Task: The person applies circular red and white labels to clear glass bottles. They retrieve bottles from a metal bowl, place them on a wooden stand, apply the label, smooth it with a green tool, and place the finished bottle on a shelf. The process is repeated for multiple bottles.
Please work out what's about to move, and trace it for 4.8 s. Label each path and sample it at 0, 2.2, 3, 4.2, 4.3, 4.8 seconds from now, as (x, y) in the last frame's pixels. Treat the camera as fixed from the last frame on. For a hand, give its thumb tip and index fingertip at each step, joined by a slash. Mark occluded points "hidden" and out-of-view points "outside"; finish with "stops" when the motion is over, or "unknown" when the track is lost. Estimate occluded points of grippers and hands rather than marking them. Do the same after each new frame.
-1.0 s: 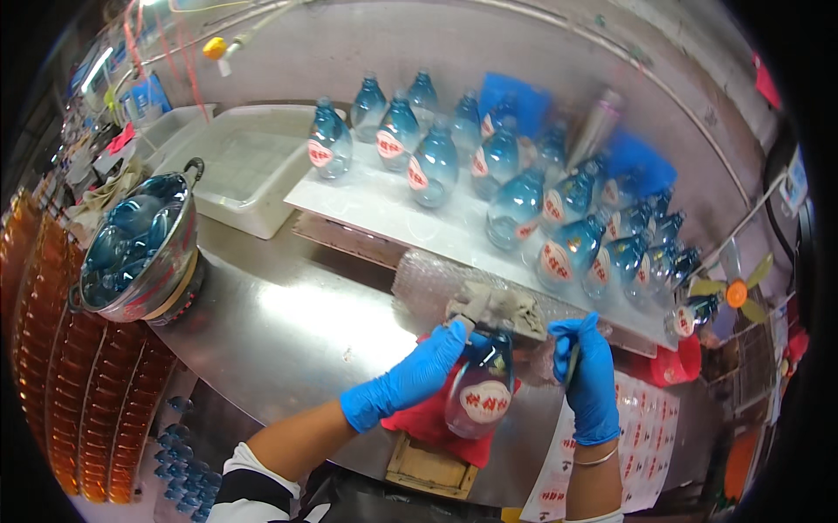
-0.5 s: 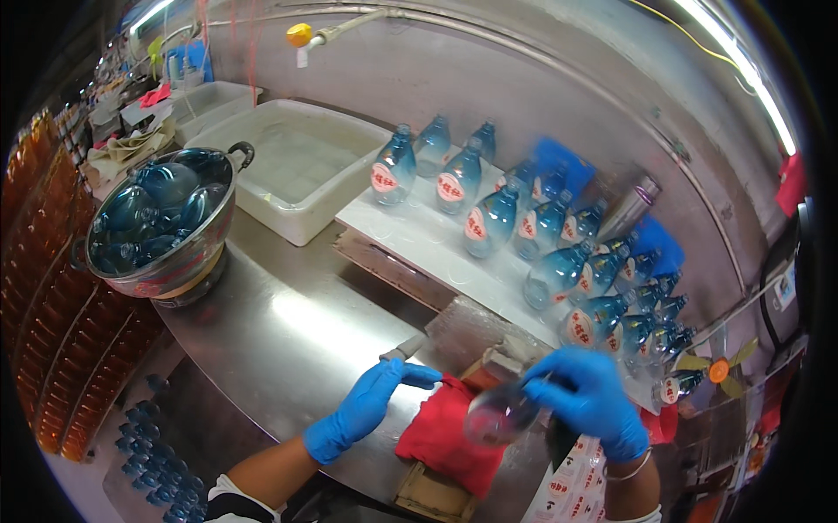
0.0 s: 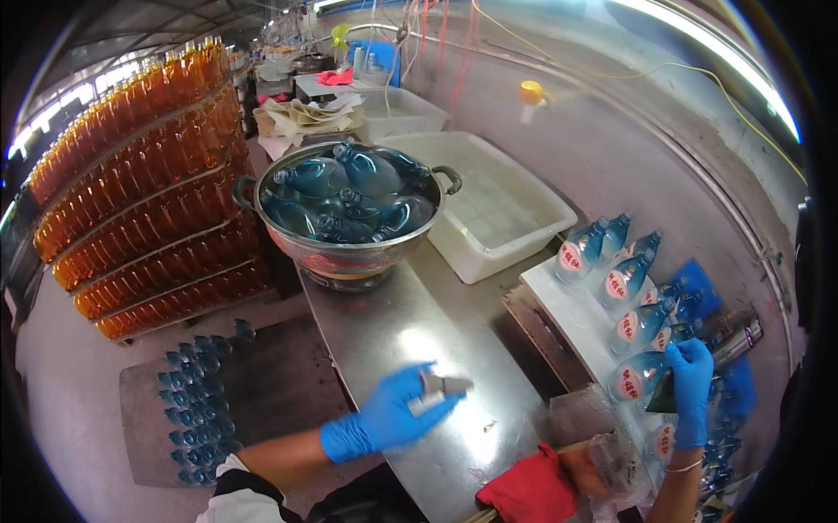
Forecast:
blue glass bottle: hidden (608, 416) (562, 491) (548, 484) stops
green scraper tool: (663, 395) outside outside outside outside outside
left hand: (446, 393)/(457, 373) (578, 433)/(600, 375) (522, 516)/(563, 466) (514, 513)/(547, 459) stops
right hand: (673, 347)/(675, 355) outside outside outside outside outside

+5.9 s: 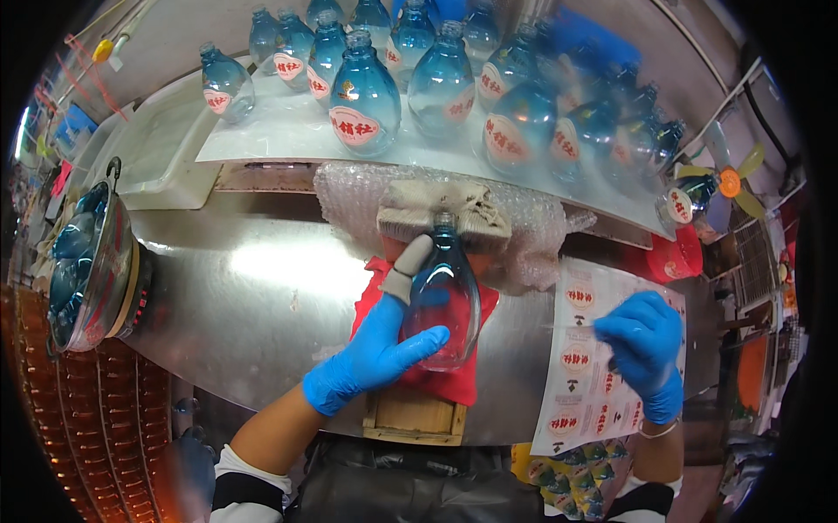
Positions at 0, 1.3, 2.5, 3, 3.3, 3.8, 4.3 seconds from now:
left hand: (443, 330)/(426, 243) (445, 269)/(448, 266) (433, 295)/(436, 259) (435, 253)/(452, 251) (445, 263)/(450, 259) (412, 339)/(409, 299) (443, 390)/(469, 362)
right hand: (610, 331)/(606, 325) (447, 355)/(480, 345) (451, 353)/(481, 341) (445, 346)/(478, 344) (439, 356)/(477, 346) (437, 316)/(439, 287) (532, 458)/(530, 451)

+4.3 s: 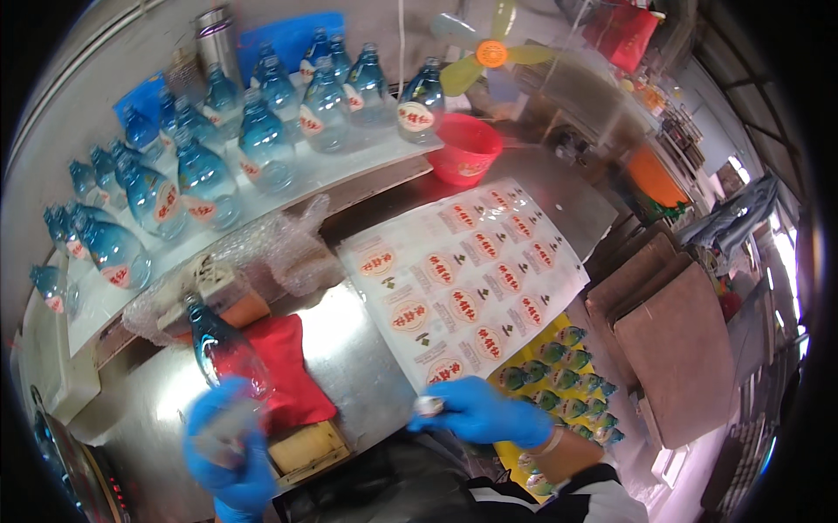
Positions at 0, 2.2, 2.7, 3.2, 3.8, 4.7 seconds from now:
blue glass bottle: hidden (92, 388) (123, 372) stops
left hand: (259, 423)/(242, 394) (48, 381)/(59, 391) (56, 411)/(60, 417) unknown

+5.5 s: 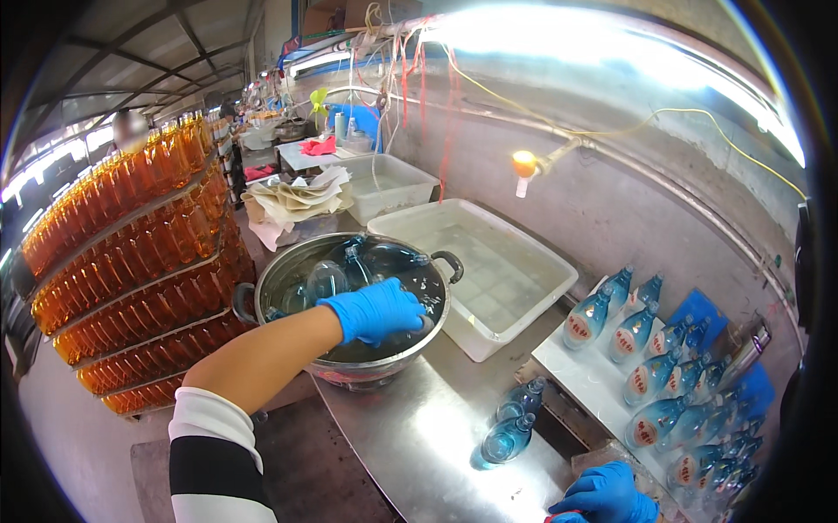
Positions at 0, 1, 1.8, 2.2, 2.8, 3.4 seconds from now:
blue glass bottle: hidden (410, 230) (414, 237) (437, 250) (480, 388) (472, 384)
blue glass bottle: hidden (308, 243) (316, 221) (318, 216) (457, 436) (470, 439)
green scraper tool: hidden (435, 324) (440, 331) (467, 338) hidden hidden
left hand: (388, 331)/(420, 326) (350, 280)/(369, 231) (330, 243)/(334, 248) (324, 242)/(328, 245) (470, 462)/(460, 418) (329, 320)/(340, 301)
right hand: (553, 522)/(561, 512) (382, 263)/(420, 223) (387, 269)/(429, 234) (415, 281)/(447, 248) (482, 377)/(485, 375) (479, 384)/(481, 384)

